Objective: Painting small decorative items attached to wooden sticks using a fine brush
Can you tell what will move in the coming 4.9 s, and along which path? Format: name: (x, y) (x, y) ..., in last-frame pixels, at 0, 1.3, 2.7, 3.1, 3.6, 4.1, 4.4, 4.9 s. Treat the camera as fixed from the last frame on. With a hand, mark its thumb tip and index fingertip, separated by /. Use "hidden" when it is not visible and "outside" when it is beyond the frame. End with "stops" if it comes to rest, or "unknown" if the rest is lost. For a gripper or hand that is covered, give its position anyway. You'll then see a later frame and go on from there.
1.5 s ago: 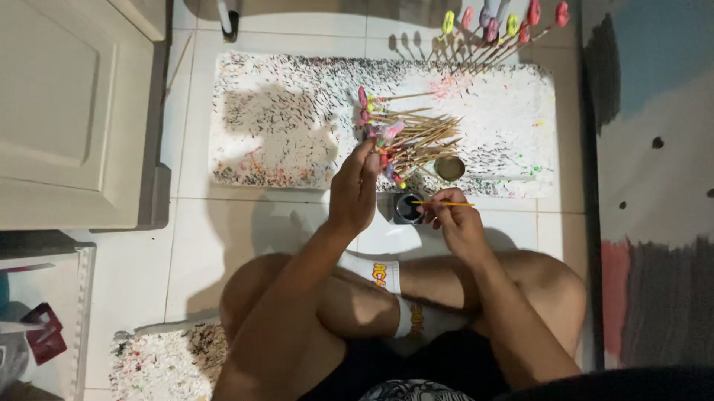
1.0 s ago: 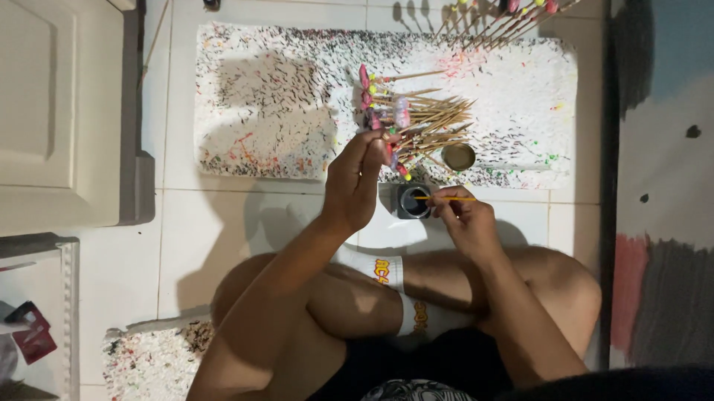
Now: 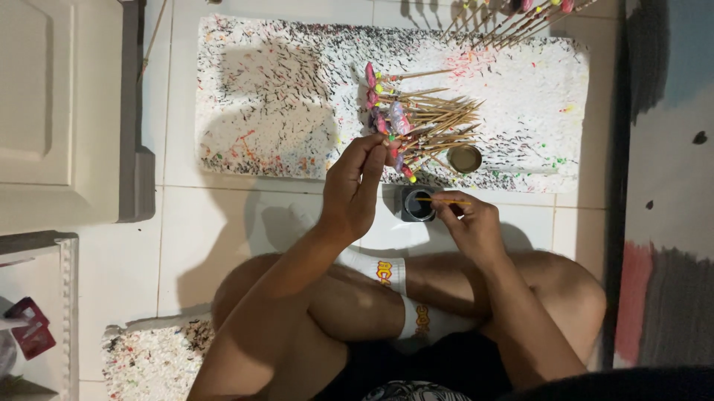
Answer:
yellow fine paintbrush: (442, 200) (539, 197) (523, 218) (519, 216) (527, 221) (517, 225) (541, 222) (520, 197)
lilac and pink decoration on a stick: (398, 124) (428, 176) (425, 190) (425, 190) (428, 193) (428, 191) (430, 190) (417, 176)
left hand: (378, 151)/(392, 144) (409, 181)/(408, 192) (409, 191)/(411, 202) (410, 194)/(418, 200) (411, 191)/(421, 199) (412, 190)/(425, 194) (412, 186)/(430, 185) (404, 177)/(403, 182)
right hand: (437, 206)/(432, 200) (490, 195)/(482, 187) (470, 208)/(463, 208) (471, 208)/(466, 208) (474, 213)/(468, 213) (465, 214)/(459, 211) (489, 207)/(480, 203) (500, 197)/(488, 188)

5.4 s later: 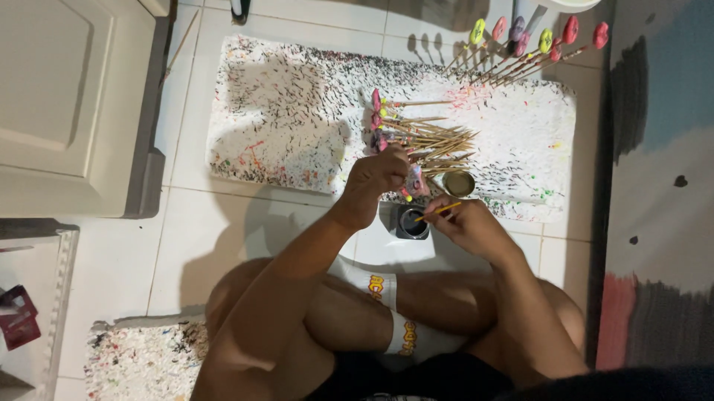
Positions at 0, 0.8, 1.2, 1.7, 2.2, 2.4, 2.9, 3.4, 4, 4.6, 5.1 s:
yellow fine paintbrush: (438, 211) (433, 213) (539, 197) (527, 238) (522, 238) (521, 238) (520, 234) (520, 232) (511, 233) (521, 231) (531, 233)
lilac and pink decoration on a stick: (415, 179) (416, 182) (427, 189) (434, 204) stops
left hand: (401, 179)/(397, 186) (403, 181)/(404, 189) (413, 191)/(412, 193) (422, 200)/(428, 209) (422, 203)/(438, 207) (421, 202)/(442, 205) (419, 201)/(438, 206) (417, 202)/(437, 207) (416, 197)/(440, 205) (416, 199)/(433, 208) (416, 197)/(422, 215)
right hand: (433, 221)/(429, 213) (431, 224)/(427, 217) (524, 197)/(497, 188) (474, 225)/(471, 221) (472, 223)/(467, 223) (471, 222)/(466, 222) (470, 221)/(467, 221) (470, 217)/(466, 215) (460, 219)/(457, 215) (471, 215)/(466, 213) (485, 218)/(478, 216)

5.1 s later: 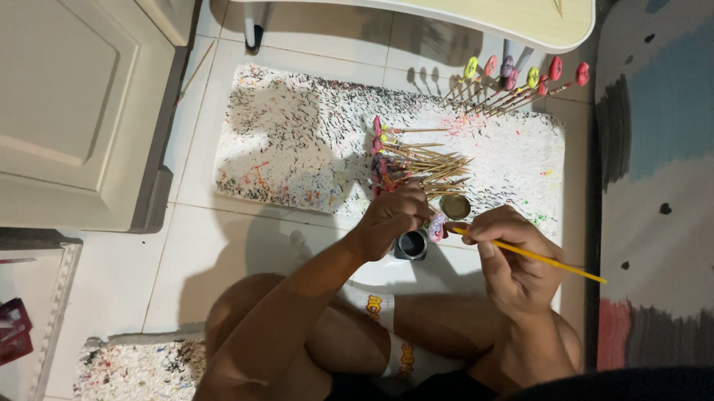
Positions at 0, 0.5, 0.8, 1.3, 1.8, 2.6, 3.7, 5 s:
yellow fine paintbrush: (527, 254) (498, 237) (447, 238) (442, 240) (444, 237) (528, 257) (522, 258) (517, 258)
lilac and pink decoration on a stick: (436, 225) (430, 212) (422, 204) (425, 205) (427, 206) (435, 220) stops
left hand: (418, 217)/(423, 235) (413, 206)/(418, 212) (409, 202)/(412, 209) (409, 200)/(411, 213) (412, 202)/(416, 209) (420, 215)/(418, 229) (418, 220)/(436, 226) (416, 220)/(438, 226)
right hand: (483, 239)/(477, 237) (478, 232)/(471, 234) (440, 244)/(436, 237) (437, 245)/(432, 239) (440, 243)/(432, 232) (482, 246)/(477, 242) (479, 240)/(472, 236) (477, 236)/(469, 234)

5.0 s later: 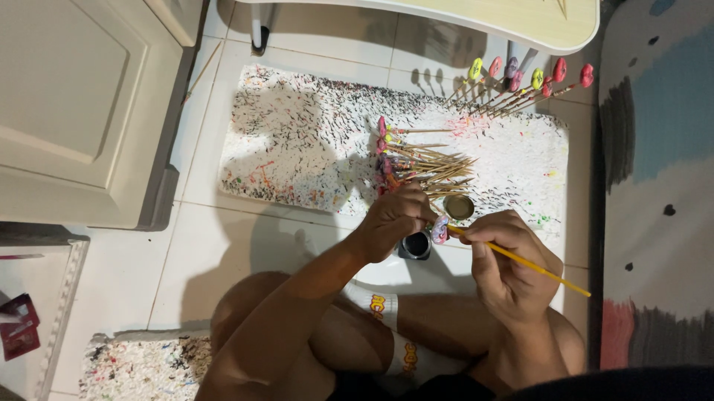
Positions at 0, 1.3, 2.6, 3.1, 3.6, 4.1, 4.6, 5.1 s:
yellow fine paintbrush: (518, 260) (525, 261) (516, 263) (509, 266) (513, 262) (513, 266) (505, 268) (514, 274)
left hand: (418, 222)/(440, 228) (419, 219)/(433, 231) (419, 219)/(434, 229) (420, 220)/(439, 227) (420, 220)/(437, 230) (420, 215)/(433, 231) (417, 215)/(431, 228) (413, 213)/(421, 225)
right hand: (478, 238)/(471, 235) (487, 240)/(479, 240) (477, 245)/(469, 243) (469, 245)/(462, 243) (473, 240)/(467, 238) (470, 244)/(464, 242) (461, 248)/(455, 250) (485, 261)/(463, 261)

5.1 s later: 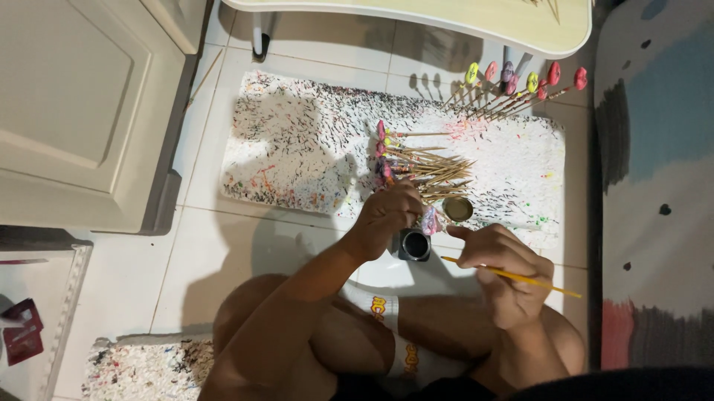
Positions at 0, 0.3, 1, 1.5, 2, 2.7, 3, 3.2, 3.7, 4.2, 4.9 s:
yellow fine paintbrush: (511, 276) (533, 266) (523, 239) (451, 236) (443, 240) (504, 207) (495, 222) (495, 223) (494, 226) (497, 227) (492, 231)
lilac and pink decoration on a stick: (431, 219) (427, 212) (428, 192) (403, 147) (399, 147) (420, 181) (426, 187) (429, 190) stops
left hand: (410, 215)/(418, 226) (407, 213)/(410, 220) (416, 205)/(425, 209) (396, 175)/(410, 160) (391, 173)/(408, 159) (430, 206)/(433, 197) (429, 218)/(445, 208) (433, 217)/(448, 210) stops
right hand: (482, 263)/(460, 263) (519, 263)/(486, 257) (509, 238)/(489, 226) (444, 239)/(441, 237) (441, 245)/(436, 238) (489, 199)/(475, 187) (458, 209)/(459, 206) (461, 206)/(461, 204) (462, 208)/(461, 208) (465, 207)/(464, 207) (462, 212)/(461, 215)

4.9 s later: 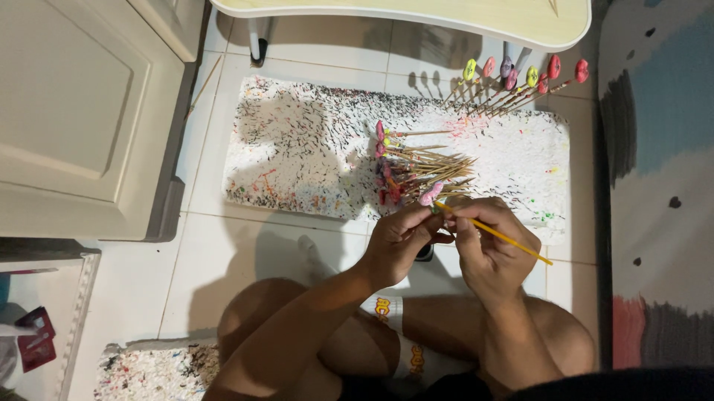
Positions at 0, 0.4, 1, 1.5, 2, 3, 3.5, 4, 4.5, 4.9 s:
yellow fine paintbrush: (492, 232) (485, 239) (456, 238) (445, 240) (480, 225) (478, 237) (478, 238) (480, 239) (486, 239) (489, 241)
lilac and pink decoration on a stick: (432, 196) (432, 195) (393, 148) (400, 154) (407, 164) (424, 198) stops
left hand: (435, 221)/(449, 210) (440, 226)/(449, 219) (390, 175)/(399, 165) (392, 180)/(406, 162) (406, 190)/(419, 179) (438, 222)/(447, 212) (443, 222)/(451, 212) (442, 222)/(450, 211) (442, 221)/(450, 209) (448, 224)/(456, 211)
right hand: (461, 213)/(461, 216) (452, 219)/(452, 220) (450, 240)/(447, 239) (440, 244)/(436, 237) (474, 227)/(467, 224) (447, 216)/(448, 216) (448, 216)/(448, 213) (448, 216)/(448, 214) (457, 215)/(457, 214) (460, 217)/(459, 213)

